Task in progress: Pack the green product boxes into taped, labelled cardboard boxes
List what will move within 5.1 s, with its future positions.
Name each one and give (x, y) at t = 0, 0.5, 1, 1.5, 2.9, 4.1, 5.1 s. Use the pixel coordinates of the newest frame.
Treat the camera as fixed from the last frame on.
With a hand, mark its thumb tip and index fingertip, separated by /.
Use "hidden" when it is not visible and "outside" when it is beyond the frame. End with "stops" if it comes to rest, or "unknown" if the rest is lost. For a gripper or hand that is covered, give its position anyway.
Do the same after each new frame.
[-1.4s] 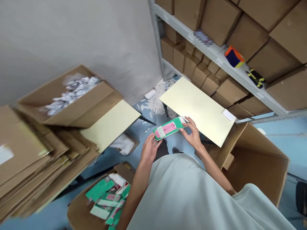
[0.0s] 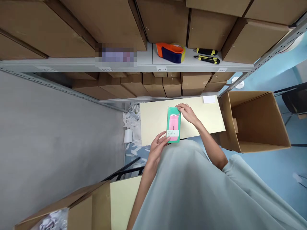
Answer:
green product box: (174, 125) (177, 119) (177, 117) (176, 117) (170, 126) (167, 131) (164, 128)
left hand: (170, 137)/(166, 132) (169, 130)/(170, 128) (176, 129)/(171, 125) (166, 128)/(170, 128) (170, 139)/(163, 128) (165, 144)/(160, 133) (160, 140)/(156, 132)
right hand: (178, 108)/(174, 110) (184, 100)/(182, 102) (178, 103)/(179, 101) (182, 101)/(180, 100) (169, 113)/(169, 107) (169, 115)/(169, 110) (167, 109)/(170, 113)

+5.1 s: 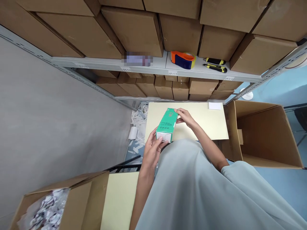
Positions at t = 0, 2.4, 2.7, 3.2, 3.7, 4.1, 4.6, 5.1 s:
green product box: (167, 125) (160, 136) (157, 123) (151, 114) (153, 112) stops
left hand: (161, 135)/(159, 127) (155, 127)/(161, 127) (149, 135)/(152, 132) (146, 123)/(146, 122) (143, 127)/(144, 127) (141, 138)/(139, 138) (108, 188)/(104, 188) outside
right hand: (172, 108)/(174, 113) (164, 145)/(160, 142) (157, 117)/(157, 113) (153, 107)/(152, 104) (147, 108)/(153, 103) (152, 135)/(150, 127) (137, 170)/(133, 161) outside

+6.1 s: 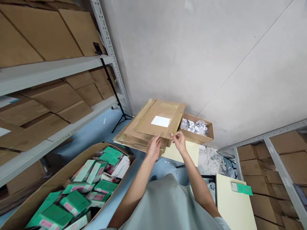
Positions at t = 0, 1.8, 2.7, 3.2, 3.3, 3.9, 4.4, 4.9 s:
small labelled cardboard box: (161, 120) outside outside outside outside outside (255, 227) outside
left hand: (160, 135)/(157, 136) (255, 214)/(256, 213) outside/(260, 228) outside/(267, 211) outside/(270, 220) (257, 215)/(255, 213) (244, 206)/(242, 202) (255, 224)/(251, 215)
right hand: (170, 133)/(176, 136) outside outside outside outside outside outside outside

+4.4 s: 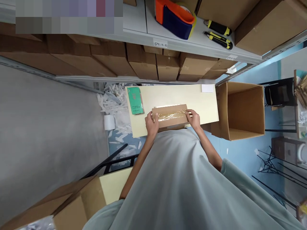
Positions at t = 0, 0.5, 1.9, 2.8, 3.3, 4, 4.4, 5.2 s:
small labelled cardboard box: (170, 117) (179, 109) (175, 107) stops
orange and blue tape dispenser: (175, 18) (175, 18) (171, 18) (190, 95) (190, 106) (198, 112) (203, 112) (187, 126)
left hand: (156, 115)/(153, 112) (167, 108)/(162, 104) (174, 53)/(173, 35) (191, 110)/(187, 108) (185, 119)/(181, 114) (193, 118)/(193, 115) (197, 122)/(196, 121) (173, 125)/(173, 126)
right hand: (186, 113)/(185, 112) (194, 105)/(192, 103) (180, 34)/(176, 26) (194, 107)/(188, 102) (190, 115)/(183, 110) (197, 119)/(194, 115) (203, 118)/(202, 118) (188, 131)/(192, 128)

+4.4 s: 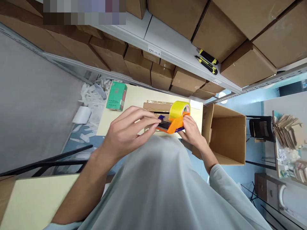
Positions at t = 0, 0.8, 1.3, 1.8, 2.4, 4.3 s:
small labelled cardboard box: (158, 111) (158, 111) (158, 111) (158, 111) (156, 114) (167, 118)
orange and blue tape dispenser: (174, 119) (159, 134) (173, 111) (169, 112) (169, 113) hidden
left hand: (159, 125)/(159, 125) (140, 128)/(140, 130) (135, 110)/(132, 114) (136, 112)/(134, 115) (143, 116)/(136, 112) (160, 128)/(153, 104)
right hand: (175, 127)/(176, 128) (156, 140)/(164, 138) (166, 114)/(178, 115) (162, 113)/(173, 115) (161, 114)/(174, 115) unknown

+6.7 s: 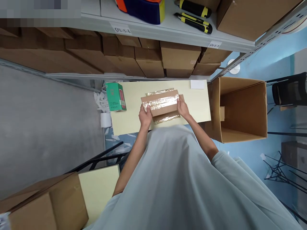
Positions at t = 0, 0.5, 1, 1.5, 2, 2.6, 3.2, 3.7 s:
small labelled cardboard box: (161, 106) (161, 105) (161, 106) (159, 93) (161, 101) (157, 104) (156, 105) (112, 136)
left hand: (149, 105)/(144, 103) (153, 102)/(136, 101) (153, 102)/(145, 102) (147, 111)/(145, 107) (142, 107)/(141, 100) (130, 111)/(137, 109) (137, 114)/(135, 111) (98, 157)/(100, 155)
right hand: (177, 97)/(179, 94) (168, 96)/(180, 89) (170, 97)/(178, 95) (177, 107)/(178, 104) (180, 95)/(178, 102) (181, 102)/(176, 109) (180, 102)/(181, 105) (146, 113)/(153, 114)

